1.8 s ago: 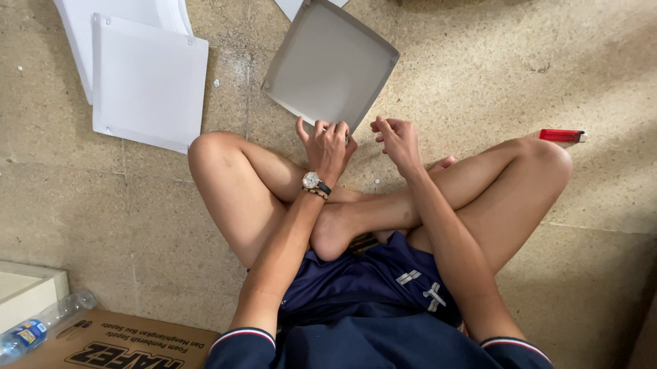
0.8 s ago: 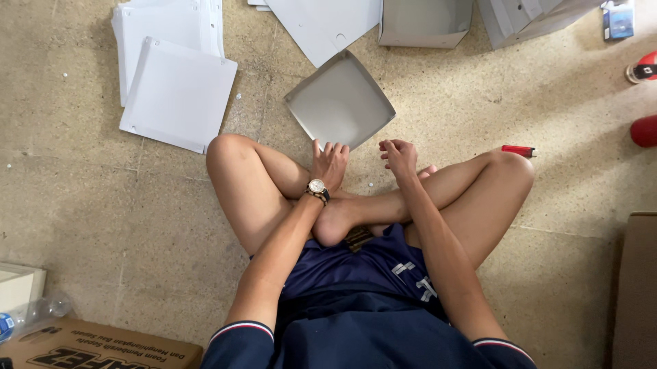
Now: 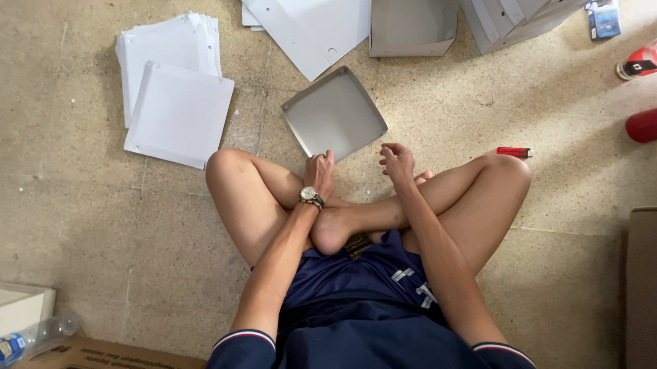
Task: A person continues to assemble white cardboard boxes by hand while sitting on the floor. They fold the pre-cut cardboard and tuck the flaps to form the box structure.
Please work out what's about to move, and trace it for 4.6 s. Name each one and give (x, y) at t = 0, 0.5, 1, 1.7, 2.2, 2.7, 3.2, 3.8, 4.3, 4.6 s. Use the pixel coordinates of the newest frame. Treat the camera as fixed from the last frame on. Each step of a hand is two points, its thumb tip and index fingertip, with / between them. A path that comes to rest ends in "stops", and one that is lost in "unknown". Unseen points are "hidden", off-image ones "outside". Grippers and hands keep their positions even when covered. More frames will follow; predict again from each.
shallow white cardboard box lid: (335, 115) (370, 95) (382, 102) (432, 72) (468, 71) (580, 84) (482, 54) (379, 114) (363, 125) (360, 125)
deep cardboard box base with grey interior: (414, 26) (414, 26) (414, 26) (414, 26) (414, 26) (427, 5) (382, 80) (353, 179) stops
left hand: (326, 168)/(330, 162) (335, 144)/(330, 138) (376, 149)/(370, 142) (395, 130)/(386, 112) (410, 108)/(405, 91) (400, 62)/(404, 26) (355, 125)/(359, 130) (331, 149)/(328, 140) (325, 158)/(317, 153) (322, 161)/(317, 153)
right hand: (385, 149)/(384, 147) (416, 116)/(405, 111) (397, 115)/(377, 120) (439, 90)/(427, 92) (490, 91)/(472, 88) (531, 103)/(516, 80) (495, 88)/(471, 78) (417, 128)/(417, 138) (388, 139)/(409, 131) (387, 142)/(408, 132)

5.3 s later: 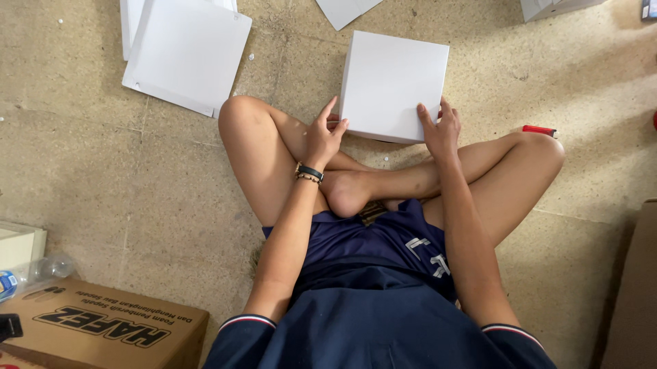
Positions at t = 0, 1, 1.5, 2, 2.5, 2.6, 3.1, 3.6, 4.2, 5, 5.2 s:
shallow white cardboard box lid: (394, 86) (398, 85) (389, 100) (391, 96) (389, 90) (389, 92) (388, 94) (387, 94) (389, 90) stops
deep cardboard box base with grey interior: (385, 138) (385, 138) (385, 138) (385, 138) (392, 29) (393, 32) (395, 127) (395, 128) (396, 122) stops
left hand: (345, 121)/(333, 98) (368, 128)/(342, 98) (360, 129)/(323, 102) (360, 55)/(343, 47) (363, 54)/(352, 45) (363, 52)/(353, 45) (365, 51)/(357, 51) (364, 44)/(350, 48) (366, 37)/(349, 40) (365, 38)/(357, 47) (365, 38)/(359, 46)
right hand: (420, 106)/(441, 98) (417, 106)/(439, 97) (414, 115)/(434, 108) (435, 57)/(439, 52) (428, 56)/(434, 47) (428, 58)/(434, 49) (428, 60)/(436, 53) (428, 62)/(433, 59) (428, 58)/(434, 54) stops

